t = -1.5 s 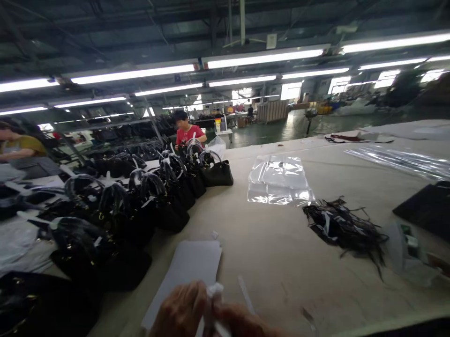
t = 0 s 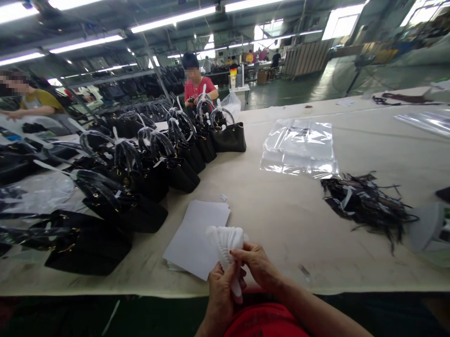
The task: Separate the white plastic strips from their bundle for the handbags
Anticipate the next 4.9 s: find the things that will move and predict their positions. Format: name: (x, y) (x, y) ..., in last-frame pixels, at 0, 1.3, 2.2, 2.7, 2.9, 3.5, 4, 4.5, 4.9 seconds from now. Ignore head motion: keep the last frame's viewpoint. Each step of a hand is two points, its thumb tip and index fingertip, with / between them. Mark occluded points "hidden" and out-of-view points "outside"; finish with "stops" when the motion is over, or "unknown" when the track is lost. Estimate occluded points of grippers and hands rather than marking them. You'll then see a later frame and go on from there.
bundle of white plastic strips: (229, 251) (268, 224) (261, 216) (269, 212) (269, 214) (260, 214) (262, 216) (270, 214) (261, 217)
left hand: (238, 258)/(238, 262) (282, 230)/(272, 231) (274, 219)/(270, 224) (283, 216)/(278, 221) (283, 217)/(277, 224) (275, 215)/(268, 222) (275, 219)/(272, 226) (283, 218)/(281, 226) (275, 218)/(270, 223)
right hand: (232, 252)/(235, 258) (280, 224)/(277, 229) (274, 212)/(277, 221) (278, 211)/(275, 217) (275, 213)/(276, 221) (283, 203)/(284, 213) (277, 211)/(279, 218) (275, 212)/(273, 221) (280, 207)/(278, 216)

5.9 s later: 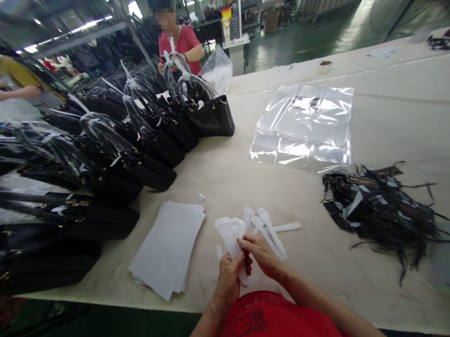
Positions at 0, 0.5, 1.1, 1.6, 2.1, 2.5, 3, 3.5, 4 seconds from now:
bundle of white plastic strips: (232, 240) (229, 239) (230, 242) (219, 241) (230, 241) (211, 239) hidden hidden (223, 243)
left hand: (245, 249)/(245, 254) (243, 249)/(241, 249) (245, 250)/(242, 249) (234, 247)/(233, 252) (244, 247)/(246, 253) (227, 244)/(227, 247) unknown
right hand: (240, 239)/(242, 245) (242, 236)/(247, 243) (239, 245)/(242, 249) (253, 227)/(258, 232) (237, 242)/(243, 249) (247, 226)/(255, 236) unknown

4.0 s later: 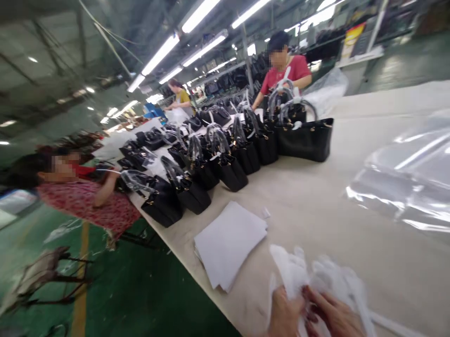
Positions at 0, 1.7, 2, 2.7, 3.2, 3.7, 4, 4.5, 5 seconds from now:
bundle of white plastic strips: (292, 276) (285, 270) (284, 267) (291, 274) (295, 277) (282, 268) (298, 282) (290, 276) (296, 277)
left hand: (311, 290)/(310, 293) (305, 287)/(300, 293) (305, 285)/(299, 289) (313, 292)/(311, 298) (317, 295)/(313, 299) (302, 285)/(298, 295) (312, 294)/(318, 321) (304, 290)/(298, 296) (312, 292)/(307, 297)
right hand: (307, 284)/(310, 309) outside/(320, 313) outside (305, 282)/(311, 295) (308, 284)/(310, 295) (317, 280)/(325, 282) (304, 281)/(305, 300) (318, 277)/(323, 294) (311, 281)/(310, 292)

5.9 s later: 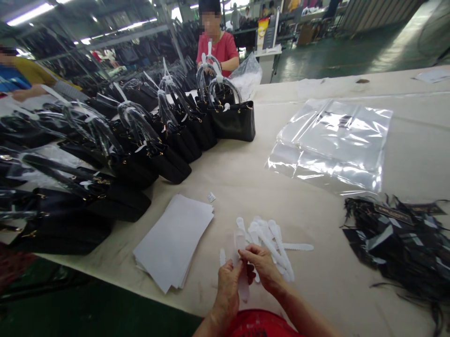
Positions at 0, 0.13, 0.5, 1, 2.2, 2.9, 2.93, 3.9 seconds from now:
bundle of white plastic strips: (239, 257) (228, 248) (241, 259) (227, 254) (245, 255) (245, 258) (245, 258) (264, 247)
left hand: (246, 257)/(247, 260) (243, 256)/(243, 261) (247, 258)/(252, 267) (240, 255)/(240, 260) (253, 262)/(251, 269) (254, 262)/(249, 263) (255, 263)/(249, 263) (245, 242)/(241, 247)
right hand: (240, 248)/(245, 258) (245, 242)/(250, 252) (240, 249)/(244, 257) (247, 242)/(255, 249) (241, 254)/(246, 257) (243, 248)/(248, 253) (242, 249)/(248, 254) (285, 234)/(285, 233)

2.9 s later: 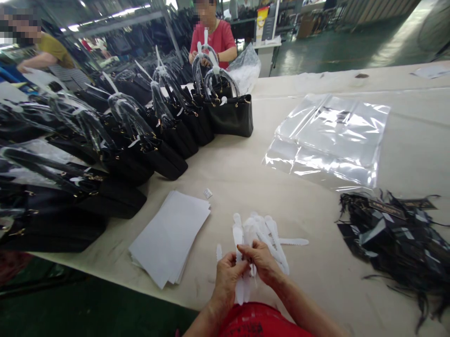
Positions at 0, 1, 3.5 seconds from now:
bundle of white plastic strips: (241, 255) (260, 244) (262, 277)
single white plastic strip: (219, 253) hidden (223, 303)
left hand: (251, 260)/(245, 260) (241, 239)/(238, 244) (220, 279)/(223, 272)
right hand: (238, 246)/(244, 251) (281, 231)/(281, 229) (254, 273)/(258, 266)

